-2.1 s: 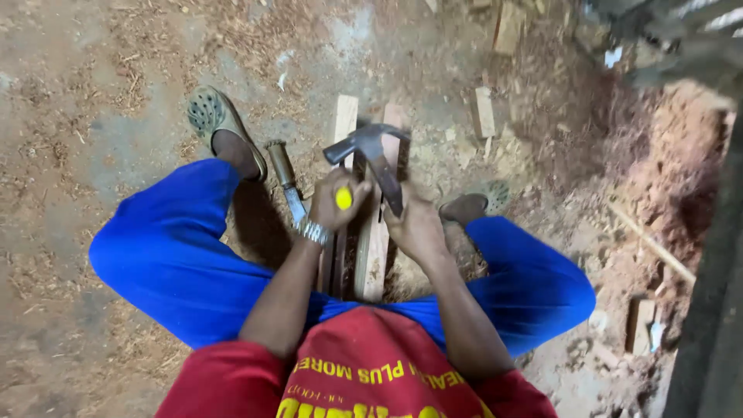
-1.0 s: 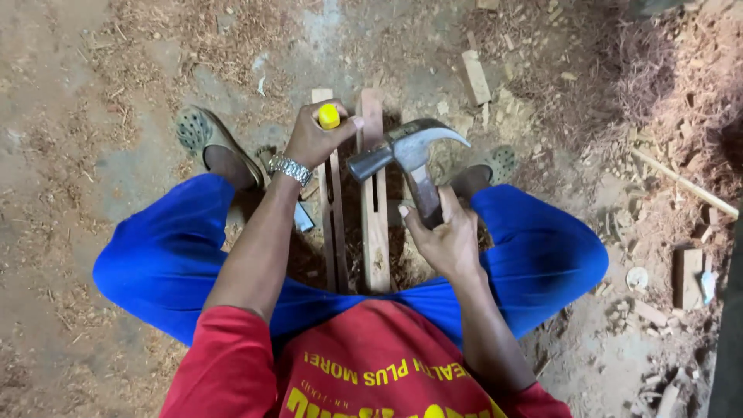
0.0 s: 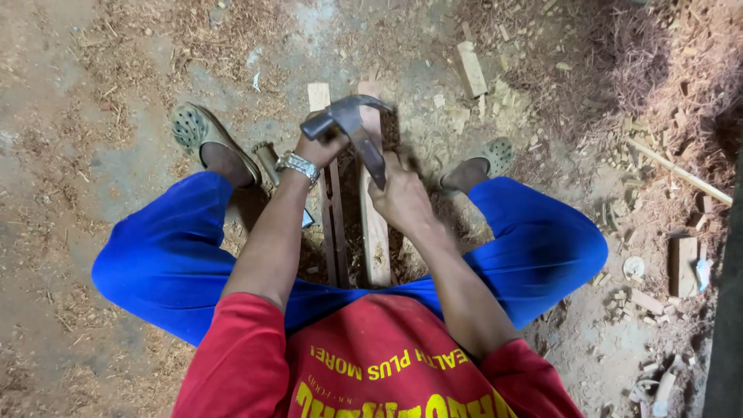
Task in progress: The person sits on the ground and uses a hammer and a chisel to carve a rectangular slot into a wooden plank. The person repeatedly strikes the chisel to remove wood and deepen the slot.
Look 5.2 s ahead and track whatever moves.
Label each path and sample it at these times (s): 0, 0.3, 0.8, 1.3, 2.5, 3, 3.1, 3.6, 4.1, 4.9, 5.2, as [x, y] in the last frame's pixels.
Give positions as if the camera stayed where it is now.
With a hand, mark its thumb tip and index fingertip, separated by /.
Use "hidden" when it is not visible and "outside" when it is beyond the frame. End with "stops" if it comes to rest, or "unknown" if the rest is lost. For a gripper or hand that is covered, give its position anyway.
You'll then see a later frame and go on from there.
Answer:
steel claw hammer with dark handle: [361, 139] [423, 102] [387, 124] [391, 167] [439, 157] [431, 168] [428, 170] [382, 182] [382, 176] [428, 178] [366, 160]
yellow-handled chisel: [336, 125] [339, 127] [341, 129] [350, 214] [324, 122] [327, 138] [330, 139] [337, 156] [339, 151] [340, 141] [344, 153]
left hand: [355, 131]/[350, 124] [361, 134]/[351, 131] [363, 138]/[354, 135] [367, 200]/[356, 199] [347, 125]/[337, 108] [348, 150]/[339, 136] [350, 152]/[342, 138] [354, 169]/[353, 152] [339, 142]/[355, 144] [355, 157]/[349, 145] [356, 164]/[350, 150]
right hand: [384, 184]/[387, 165] [389, 160]/[410, 149] [393, 177]/[405, 164] [394, 206]/[400, 197] [415, 197]/[432, 190] [411, 206]/[428, 198] [409, 207]/[428, 202] [387, 208]/[400, 195] [386, 201]/[398, 184] [400, 193]/[420, 171] [393, 201]/[397, 178]

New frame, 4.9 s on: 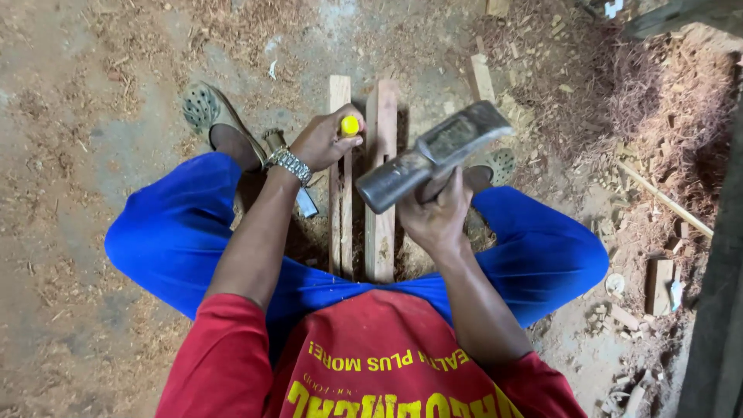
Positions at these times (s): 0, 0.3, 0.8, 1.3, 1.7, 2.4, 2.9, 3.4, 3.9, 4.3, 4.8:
steel claw hammer with dark handle: [437, 166] [374, 147] [375, 145] [368, 147] [378, 156] [425, 155] [421, 167] [365, 150] [374, 139] [370, 154] [388, 153]
yellow-handled chisel: [349, 127] [350, 140] [347, 137] [343, 140] [339, 186] [359, 91] [349, 129] [344, 130] [340, 131] [342, 138] [345, 147]
left hand: [363, 144]/[358, 131] [362, 151]/[357, 138] [361, 147]/[360, 136] [357, 153]/[353, 142] [359, 171]/[349, 165] [379, 91]/[370, 94] [374, 138]/[360, 137] [360, 130]/[361, 122] [357, 138]/[354, 125] [358, 149]/[364, 128] [367, 150]/[363, 145]
right hand: [408, 178]/[429, 159] [396, 190]/[402, 168] [390, 191]/[399, 167] [388, 188]/[397, 166] [391, 191]/[400, 172] [412, 186]/[424, 177] [403, 191]/[420, 185] [382, 191]/[392, 169] [388, 180]/[398, 163] [388, 198]/[395, 179] [391, 192]/[399, 180]

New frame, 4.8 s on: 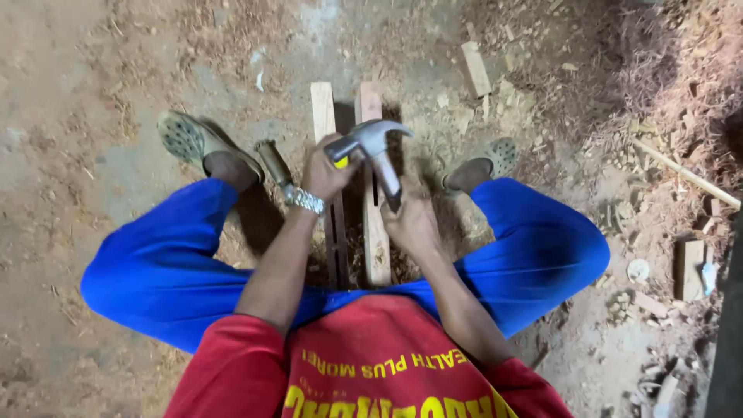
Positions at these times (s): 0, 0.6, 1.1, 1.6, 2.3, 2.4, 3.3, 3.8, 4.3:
steel claw hammer with dark handle: [382, 165] [422, 171] [429, 189] [442, 186] [444, 188] [446, 196] [428, 264] [409, 234] [425, 181]
yellow-handled chisel: [340, 161] [324, 84] [325, 89] [336, 104] [323, 124] [319, 134] [348, 259] [302, 162] [332, 165]
left hand: [363, 162]/[358, 157] [351, 91]/[346, 96] [346, 77]/[340, 90] [360, 97]/[354, 109] [348, 115]/[341, 130] [342, 106]/[332, 123] [366, 260]/[357, 250] [332, 161]/[323, 157] [361, 162]/[350, 173]
right hand: [389, 205]/[397, 191] [407, 206]/[414, 196] [413, 211]/[423, 196] [418, 216]/[427, 212] [421, 221]/[430, 213] [423, 224]/[432, 216] [423, 260]/[423, 252] [406, 255]/[423, 228] [402, 217]/[431, 205]

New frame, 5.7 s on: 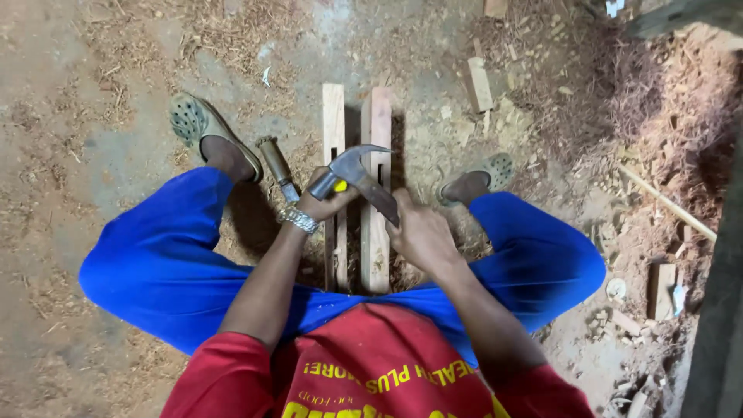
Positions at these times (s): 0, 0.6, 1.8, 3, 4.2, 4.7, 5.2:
steel claw hammer with dark handle: [366, 186] [410, 188] [412, 12] [372, 44] [380, 63] [442, 2] [391, 30]
yellow-handled chisel: [340, 186] [320, 136] [332, 79] [336, 86] [326, 116] [336, 90] [343, 88]
left hand: [361, 181]/[362, 175] [354, 143]/[344, 144] [354, 73]/[346, 79] [357, 87]/[351, 93] [357, 116]/[348, 128] [358, 82]/[351, 83] [364, 90]/[356, 90]
right hand: [391, 219]/[396, 195] [400, 218]/[420, 205] [406, 26]/[405, 3] [384, 52]/[385, 32] [398, 99]/[390, 58] [422, 20]/outside [389, 58]/[380, 28]

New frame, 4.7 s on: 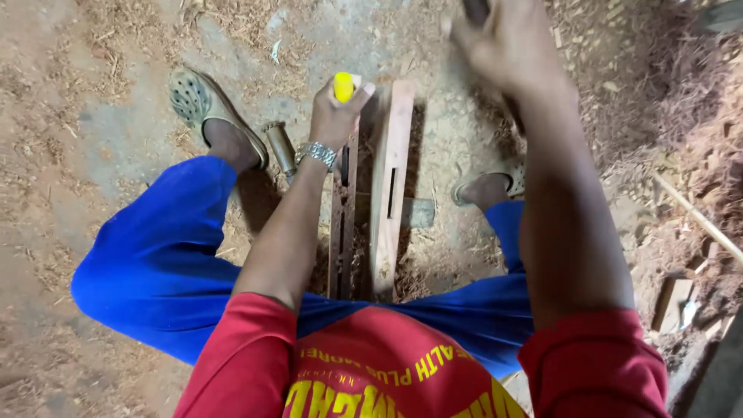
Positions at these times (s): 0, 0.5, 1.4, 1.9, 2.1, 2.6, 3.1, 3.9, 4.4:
steel claw hammer with dark handle: [477, 12] [412, 35] [374, 133] [499, 179] [498, 182] [473, 184] [467, 185] [455, 183] [470, 178]
yellow-handled chisel: [344, 93] [352, 89] [346, 141] [341, 105] [328, 172] [321, 168] [330, 166] [315, 141] [309, 140]
left hand: [370, 86]/[361, 86] [375, 94]/[365, 91] [376, 138]/[370, 128] [374, 120]/[355, 109] [347, 189]/[327, 149] [336, 182]/[333, 165] [325, 172]/[335, 155] [340, 142]/[333, 138] [338, 133]/[327, 143]
right hand: [452, 31]/outside [408, 70]/[400, 30] [422, 152]/[394, 119] [467, 195]/[481, 180] [466, 195]/[482, 181] [445, 198]/[461, 185] [442, 199]/[459, 179] [438, 202]/[450, 186] [448, 196]/[458, 185]

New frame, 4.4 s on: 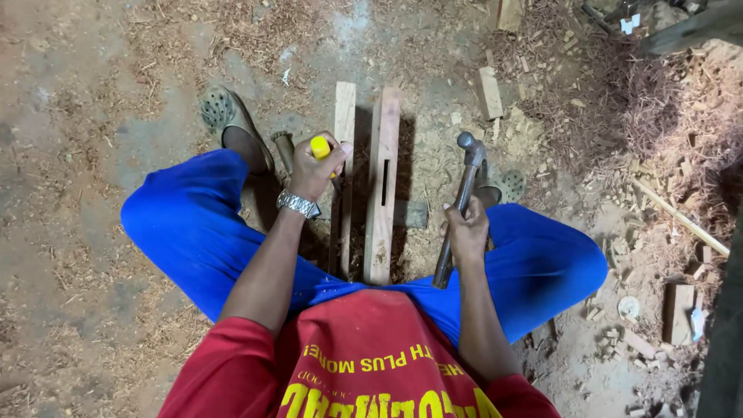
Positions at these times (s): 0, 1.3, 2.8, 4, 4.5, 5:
steel claw hammer with dark handle: [466, 189] [362, 156] [371, 168] [447, 185] [444, 191] [436, 198]
yellow-handled chisel: [323, 152] [341, 154] [348, 155] [346, 231] [342, 232] [331, 210]
left hand: [347, 145]/[338, 155] [361, 162]/[354, 146] [366, 161]/[362, 150] [345, 257]/[362, 253] [340, 246]/[361, 239] [357, 219]/[361, 207]
right hand: [447, 206]/[455, 198] [376, 201]/[383, 147] [380, 204]/[386, 159] [429, 212]/[446, 191] [426, 214]/[441, 196] [417, 218]/[433, 200]

